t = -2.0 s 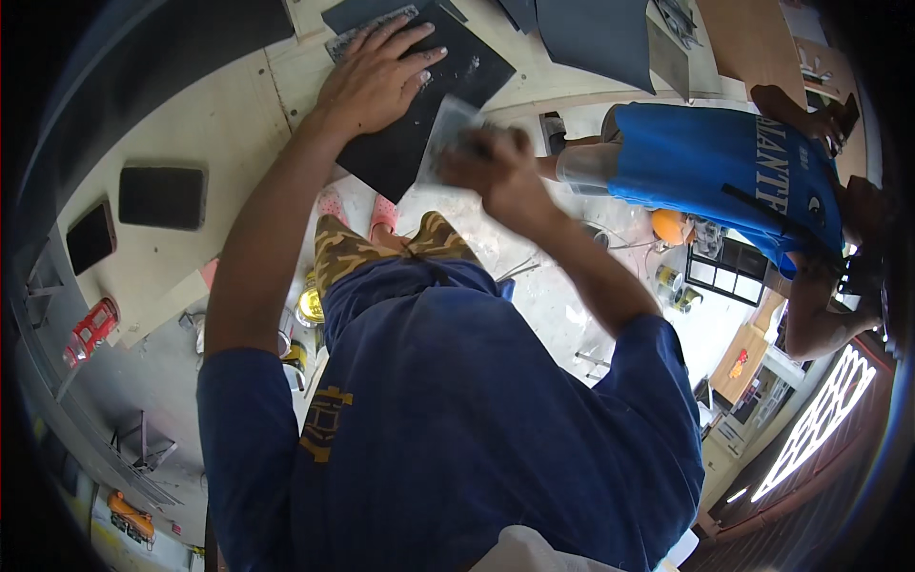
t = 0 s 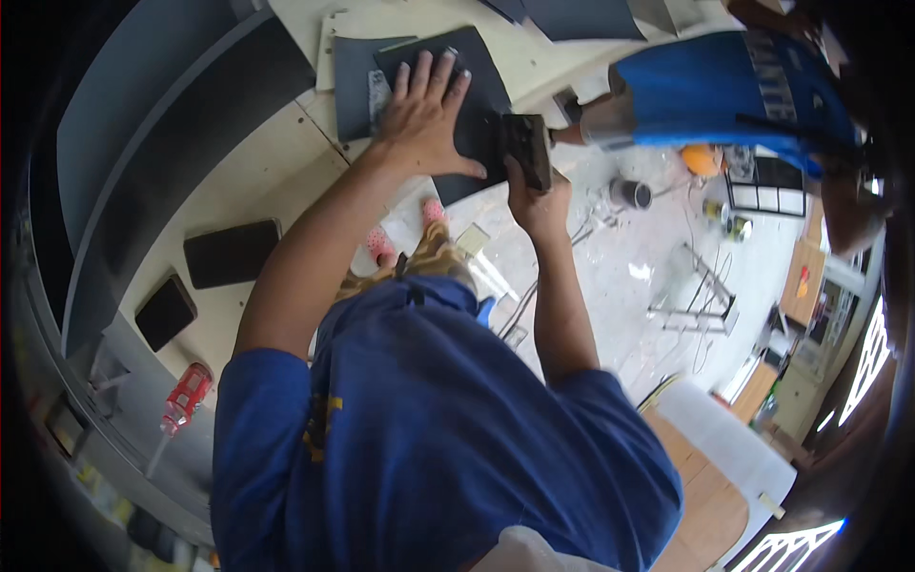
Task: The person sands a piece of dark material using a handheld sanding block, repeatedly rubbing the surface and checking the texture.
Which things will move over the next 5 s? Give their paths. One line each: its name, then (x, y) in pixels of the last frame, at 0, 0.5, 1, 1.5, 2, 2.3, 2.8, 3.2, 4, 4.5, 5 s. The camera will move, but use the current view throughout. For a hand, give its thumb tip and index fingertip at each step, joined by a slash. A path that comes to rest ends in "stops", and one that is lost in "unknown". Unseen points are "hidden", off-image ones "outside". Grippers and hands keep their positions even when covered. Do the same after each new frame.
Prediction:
metal scraper blade: (525, 149) (523, 53) (522, 106) (531, 123) (514, 53) (518, 70) (503, 39) (489, 17) (506, 86) (519, 131) (521, 110)
left hand: (475, 165)/(458, 69) (484, 157)/(462, 61) (475, 159)/(449, 63) (479, 160)/(455, 64) (484, 164)/(460, 65) (481, 161)/(458, 63) (481, 161)/(456, 61) (478, 161)/(455, 60) (418, 78)/(400, 47) (419, 79)/(403, 47) (428, 81)/(412, 49)
right hand: (506, 137)/(513, 126) (506, 84)/(517, 88) (506, 116)/(514, 115) (510, 120)/(519, 102) (503, 81)/(507, 76) (503, 88)/(508, 80) (497, 69)/(504, 65) (483, 44)/(501, 51) (492, 104)/(495, 89) (503, 120)/(501, 98) (500, 107)/(505, 86)

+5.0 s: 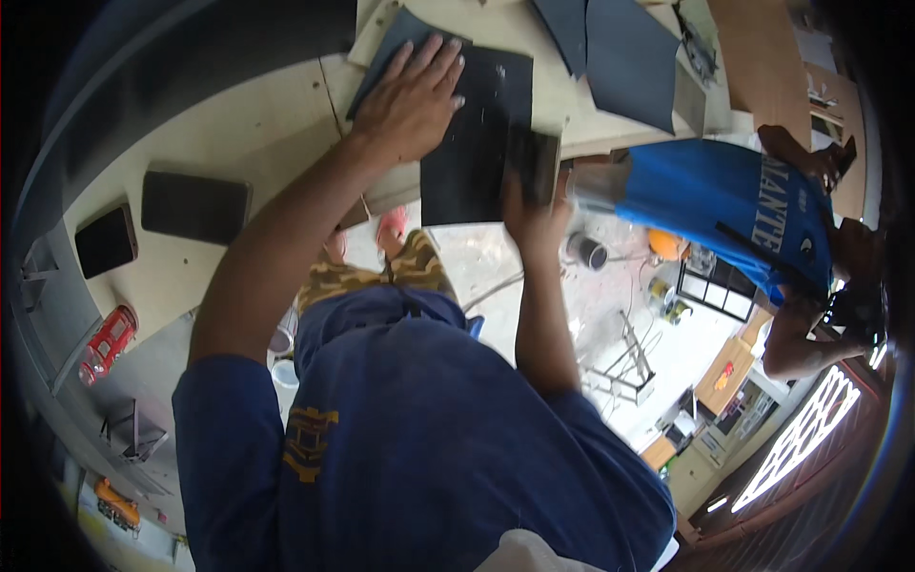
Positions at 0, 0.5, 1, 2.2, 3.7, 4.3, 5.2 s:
metal scraper blade: (533, 166) (551, 89) (555, 109) (505, 157) (587, 189) (574, 94) (562, 105)
black sandpaper sheet: (473, 137) (478, 138) hidden (445, 120) (490, 105) (479, 101) (488, 129)
right hand: (514, 154)/(528, 137) (521, 109)/(533, 100) (538, 119)/(545, 114) (498, 171)/(506, 177) (576, 200)/(597, 201) (563, 114)/(590, 100) (549, 127)/(553, 115)

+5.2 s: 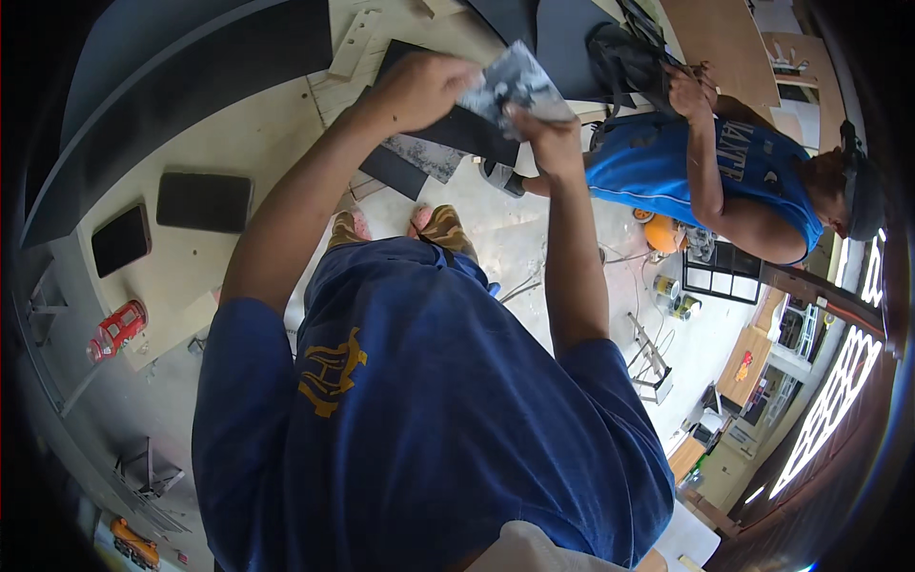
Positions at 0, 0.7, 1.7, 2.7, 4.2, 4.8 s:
metal scraper blade: (515, 89) (487, 85) (534, 135) (512, 92) (492, 79) (557, 151)
left hand: (466, 80)/(468, 65) (411, 79)/(422, 57) (412, 79)/(424, 58) (415, 80)/(428, 60) (400, 79)/(413, 59) (413, 83)/(423, 63)
right hand: (507, 110)/(510, 101) (496, 110)/(505, 105) (530, 144)/(535, 134) (520, 120)/(521, 112) (502, 116)/(517, 111) (545, 164)/(550, 147)

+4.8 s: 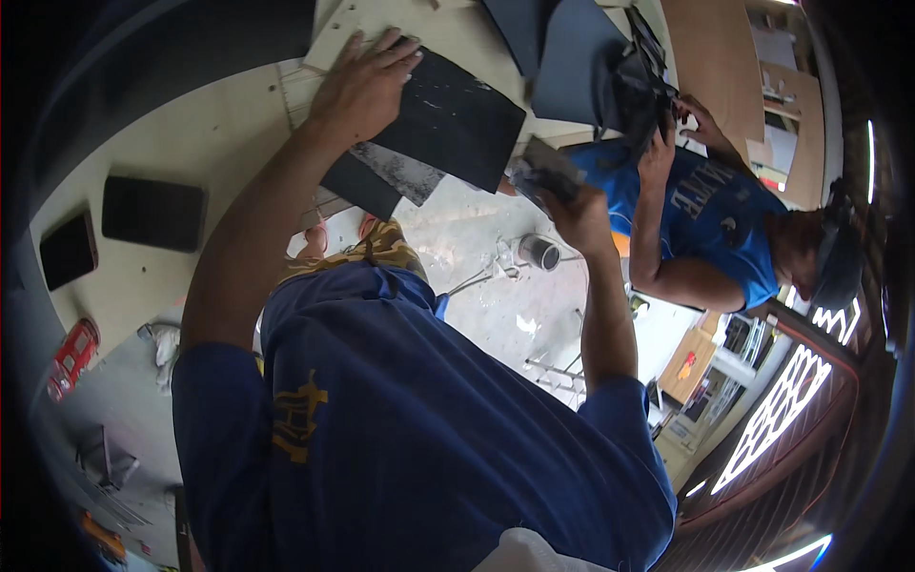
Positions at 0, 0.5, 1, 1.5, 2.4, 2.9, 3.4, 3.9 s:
metal scraper blade: (545, 172) (535, 164) (540, 113) (520, 78) (502, 59) (539, 111) (508, 118) (525, 134)
black sandpaper sheet: (443, 114) (443, 117) (424, 101) (424, 101) (441, 115) (430, 106) (444, 119) (444, 128)
left hand: (398, 76)/(413, 53) (395, 72)/(413, 50) (466, 128)/(499, 97) (448, 97)/(468, 59) (424, 88)/(431, 62) (483, 125)/(507, 99) (436, 87)/(446, 51) (438, 81)/(448, 48)
right hand: (531, 184)/(538, 165) (531, 178)/(535, 165) (530, 128)/(584, 90) (522, 98)/(558, 73) (502, 97)/(531, 87) (524, 138)/(548, 111) (499, 141)/(512, 121) (510, 153)/(520, 134)

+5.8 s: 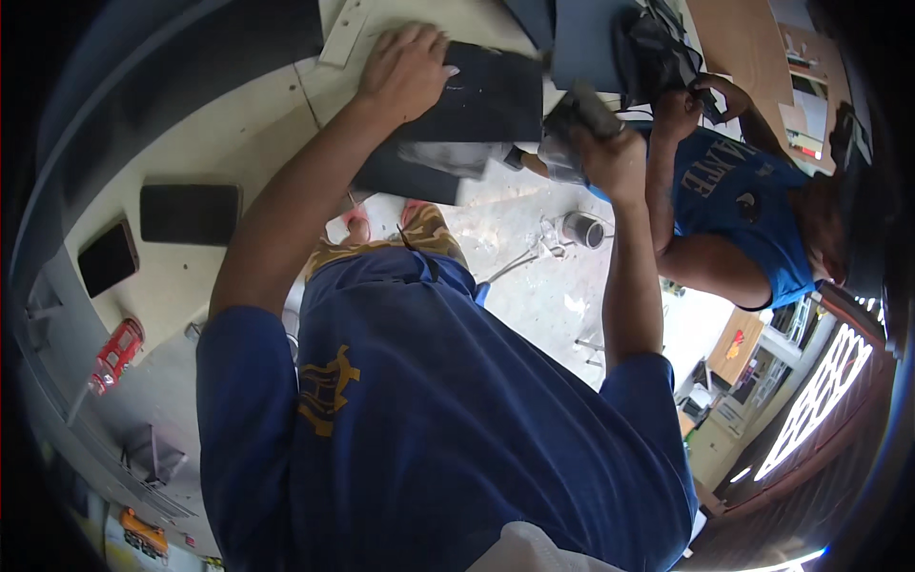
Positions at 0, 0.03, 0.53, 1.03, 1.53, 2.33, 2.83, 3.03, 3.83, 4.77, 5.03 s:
metal scraper blade: (576, 126) (585, 111) (520, 55) (496, 68) (573, 125) (521, 155) (523, 153) (522, 161) (510, 5) (507, 39) (505, 109)
black sandpaper sheet: (472, 94) (466, 99) (443, 86) (449, 86) (449, 59) (449, 59) (449, 59) (449, 59) (455, 75) stops
dark gray laminate offcut: (407, 177) (433, 187) (475, 182) stops
worn whitish sandpaper piece: (450, 157) (466, 156) (489, 143) stops
left hand: (448, 74)/(443, 38) (440, 74)/(429, 39) (432, 58)/(434, 25) (435, 62)/(429, 27) (527, 111)/(531, 81) (502, 86)/(507, 94) (495, 119)/(513, 86) (495, 125)/(514, 87) (452, 100)/(437, 66) stops
right hand: (566, 119)/(580, 105) (572, 111)/(586, 100) (500, 61)/(525, 52) (493, 89)/(511, 84) (555, 140)/(567, 114) (541, 134)/(568, 108) (537, 134)/(553, 118) (534, 138)/(550, 123) (497, 19)/outside (503, 45)/(541, 12) (507, 101)/(511, 66)

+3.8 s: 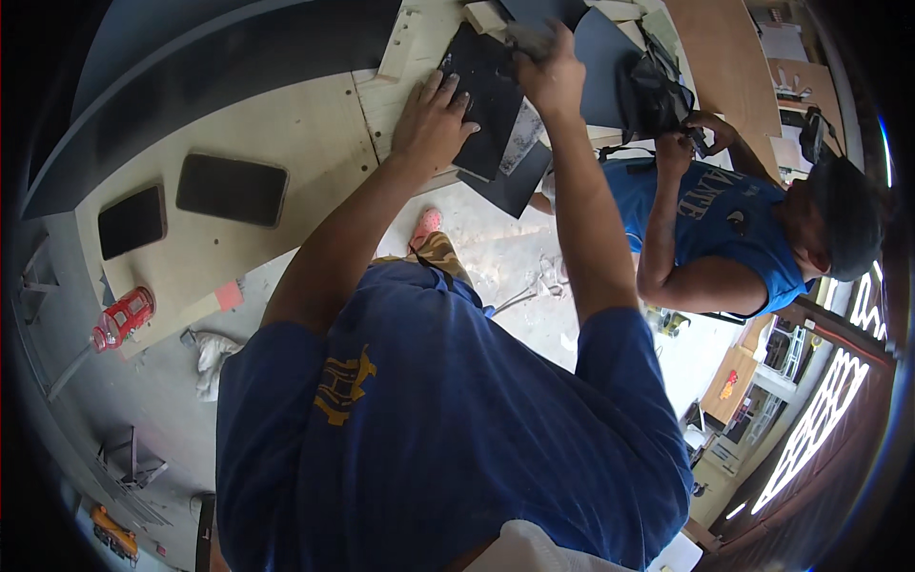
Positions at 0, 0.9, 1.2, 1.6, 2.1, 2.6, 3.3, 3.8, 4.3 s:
metal scraper blade: (530, 41) (525, 71) (522, 131) (540, 44) (510, 114) (502, 128) (520, 117) (499, 159) (507, 237)
black sandpaper sheet: (480, 100) (480, 105) (479, 104) (479, 101) (461, 98) (456, 99) (473, 114) stops
left hand: (477, 122)/(464, 91) (475, 125)/(461, 95) (472, 122)/(458, 91) (472, 128)/(459, 98) (454, 125)/(445, 98) (430, 120)/(431, 97) (458, 132)/(455, 106) (458, 130)/(453, 106) (445, 102)/(442, 60)
right hand: (518, 53)/(555, 25) (522, 76)/(554, 49) (524, 123)/(528, 95) (542, 52)/(561, 52) (507, 133)/(522, 107) (489, 139)/(512, 117) (513, 112)/(534, 107) (508, 134)/(527, 125) (516, 196)/(510, 193)

